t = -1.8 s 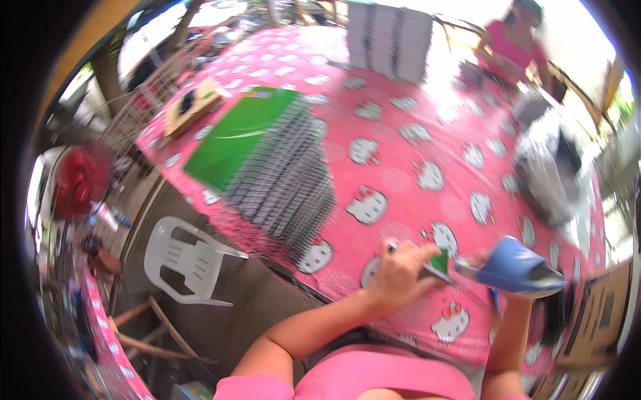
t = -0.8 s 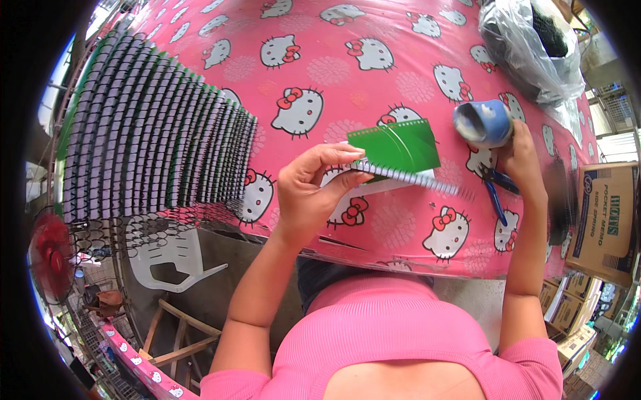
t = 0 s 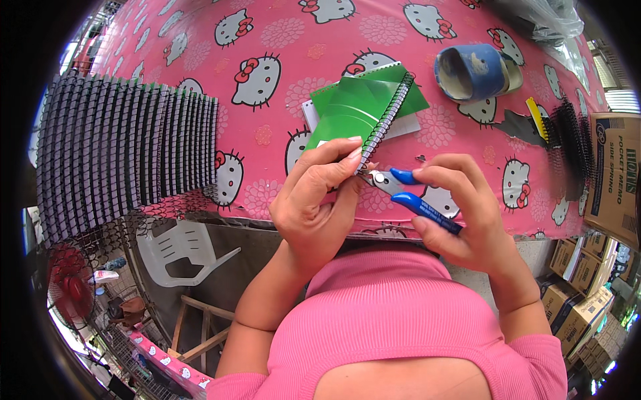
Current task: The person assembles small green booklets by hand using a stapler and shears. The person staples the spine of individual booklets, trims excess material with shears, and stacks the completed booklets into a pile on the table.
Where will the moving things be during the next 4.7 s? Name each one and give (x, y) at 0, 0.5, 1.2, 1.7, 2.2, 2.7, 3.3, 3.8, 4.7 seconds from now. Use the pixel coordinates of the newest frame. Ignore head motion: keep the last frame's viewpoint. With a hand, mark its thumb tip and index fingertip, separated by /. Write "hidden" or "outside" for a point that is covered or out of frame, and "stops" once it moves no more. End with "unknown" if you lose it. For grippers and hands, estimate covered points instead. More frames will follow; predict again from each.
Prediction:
blue-handled cutters: (409, 193) (461, 167) (469, 161) stops
green spiral notebook: (359, 120) (69, 229) (40, 179) stops
green spiral notebook: (406, 98) (406, 98) (367, 139) (352, 141) (339, 127) (353, 133) (356, 131) (355, 134) (353, 141)
black spiral binding coil: hidden hidden hidden hidden (570, 173) (555, 161) (529, 136) (448, 162) (425, 161)
right hand: (420, 219)/(419, 180) (447, 190)/(465, 147) (399, 146)/(390, 103) (382, 150)/(395, 131) (378, 147)/(386, 126) (544, 145)/(551, 140) (526, 140)/(528, 123) (437, 160)/(425, 149) (403, 158)/(413, 140)

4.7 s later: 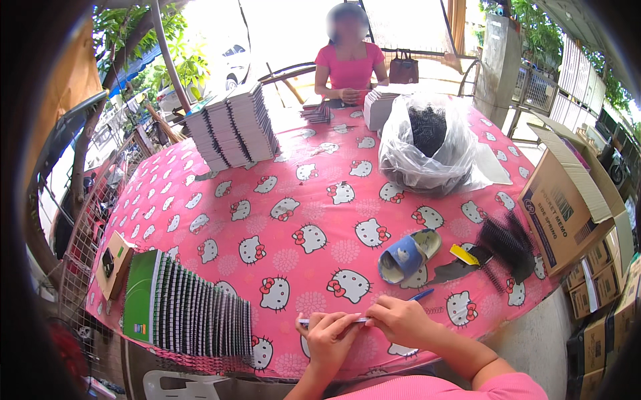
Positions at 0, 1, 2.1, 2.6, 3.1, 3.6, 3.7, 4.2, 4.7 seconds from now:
blue slide sandal: (408, 257) (444, 262) (338, 298) (397, 241) (395, 252) stops
blue-handled cutters: (421, 296) (421, 296) (421, 296) (421, 296) (421, 296) (409, 318) (409, 313) (358, 340) (338, 324)
green spiral notebook: (337, 321) (346, 318) (347, 322) (354, 315) (337, 312) (330, 306) (336, 299) (341, 301) (324, 326)
black spiral binding coil: (372, 321) (369, 321) (363, 318) (357, 311) (346, 308) (335, 305) (334, 302) (328, 302) hidden
left hand: (356, 326)/(355, 314) (359, 324)/(346, 312) (321, 322)/(310, 310) (327, 324)/(324, 314) (330, 319)/(322, 313) (341, 328)/(329, 323) (338, 324)/(326, 322) (331, 326)/(327, 326) (270, 374)/(247, 356)
right hand: (368, 323)/(371, 312) (402, 284)/(398, 268) (356, 307)/(337, 284) (422, 247)/(422, 223) (339, 321)/(338, 293) (408, 328)/(412, 301) (404, 329)/(406, 305) (362, 333)/(357, 337) (303, 360)/(261, 356)

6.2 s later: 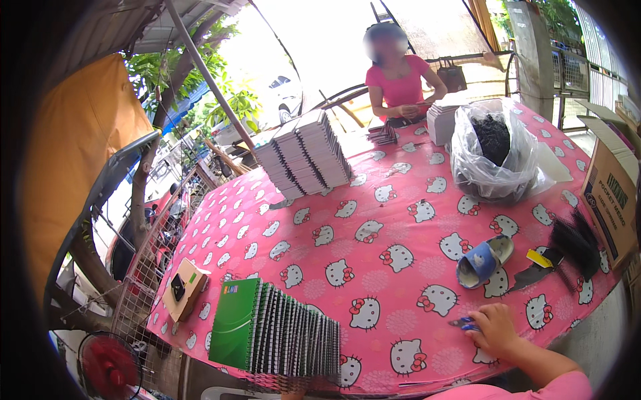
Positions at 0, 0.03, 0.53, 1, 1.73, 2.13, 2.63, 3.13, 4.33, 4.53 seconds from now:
blue-handled cutters: (467, 324) (463, 322) (423, 313) (408, 278) (336, 272) (341, 274) (346, 275) (349, 282) (329, 343) (328, 334)
green spiral notebook: (235, 322) (235, 322) (274, 262) (284, 241) stops
stack of green spiral notebooks: (275, 335) (275, 335) (303, 283) (317, 262) stops
left hand: (311, 367)/(304, 366) (310, 368)/(303, 367) (335, 336)/(322, 327) (284, 313)/(272, 299) (311, 284)/(300, 285) (306, 285)/(296, 290) (303, 287)/(290, 293) (308, 287)/(295, 292) (337, 351)/(325, 353) (338, 351)/(326, 351)
right hand: (464, 339)/(469, 314) (460, 337)/(465, 314) (428, 320)/(428, 301) (411, 289)/(408, 265) (343, 278)/(341, 240) (345, 279)/(366, 243) (352, 280)/(369, 246) (359, 282)/(379, 259) (330, 336)/(320, 326) (330, 328)/(321, 320)

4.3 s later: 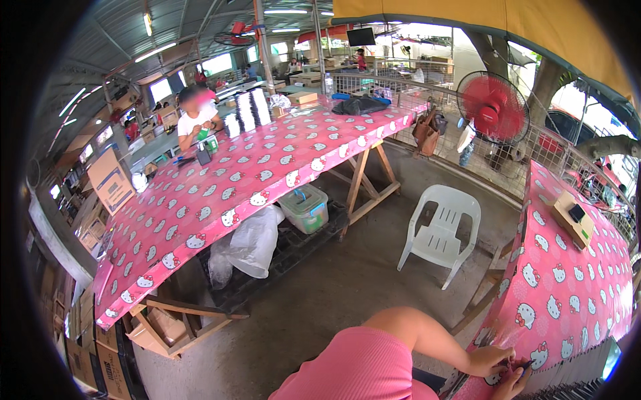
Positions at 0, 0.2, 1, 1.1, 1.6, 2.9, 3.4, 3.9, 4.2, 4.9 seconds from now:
blue-handled cutters: (521, 368) (524, 369) (515, 374) (515, 373) (514, 374) (513, 371) (512, 370) outside outside hidden
left hand: (505, 367)/(510, 358) (504, 368)/(511, 358) (502, 373)/(510, 364) (502, 373)/(511, 364) (500, 372)/(509, 364) (501, 369)/(511, 360) (498, 374)/(506, 366) (503, 365)/(505, 361) (557, 352)/(556, 348) (575, 388)/(578, 380)
right hand: (517, 366)/(524, 359) (520, 368)/(526, 361) (513, 370)/(520, 362) (513, 370)/(520, 363) (510, 371)/(515, 364) (506, 366)/(512, 363) (502, 367)/(511, 363) outside unknown

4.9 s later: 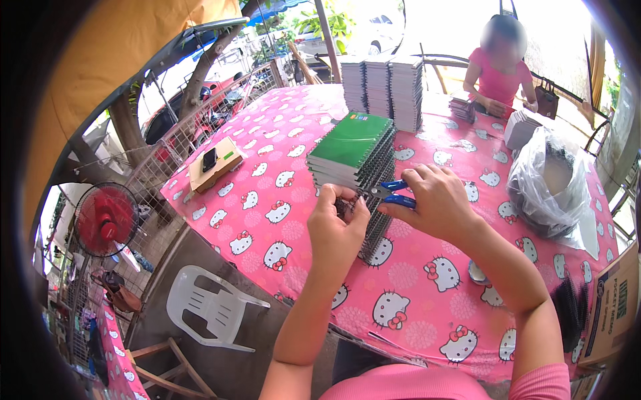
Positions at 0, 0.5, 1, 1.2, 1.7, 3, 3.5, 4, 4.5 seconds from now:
blue-handled cutters: (395, 193) (391, 199) (391, 205) (395, 203) (397, 207) (390, 230) (318, 256) hidden hidden
left hand: (361, 199)/(351, 197) (358, 195)/(341, 194) (357, 203)/(340, 195) (355, 205)/(340, 197) (358, 208)/(340, 196) (326, 228)/(317, 217) (305, 277)/(299, 271) stops
right hand: (384, 211)/(410, 183) (381, 213)/(410, 196) (380, 220)/(408, 205) (385, 214)/(412, 197) (387, 219)/(413, 200) (382, 246)/(398, 224) (329, 254)/(322, 262) (324, 269)/(319, 271) (323, 270)/(318, 272)

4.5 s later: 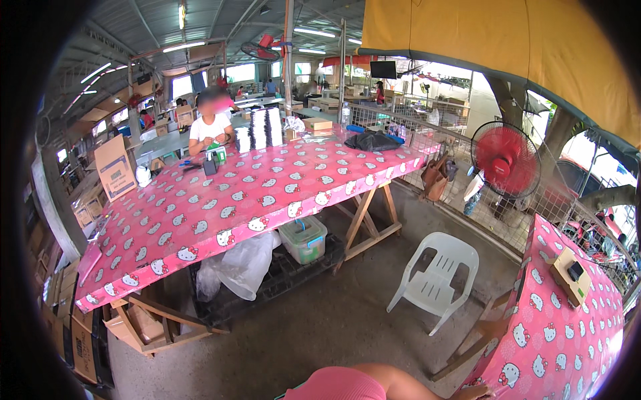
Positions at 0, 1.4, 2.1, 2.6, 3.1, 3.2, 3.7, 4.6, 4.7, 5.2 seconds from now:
left hand: (483, 398)/(489, 393) (481, 399)/(486, 394) outside/(522, 396) unknown

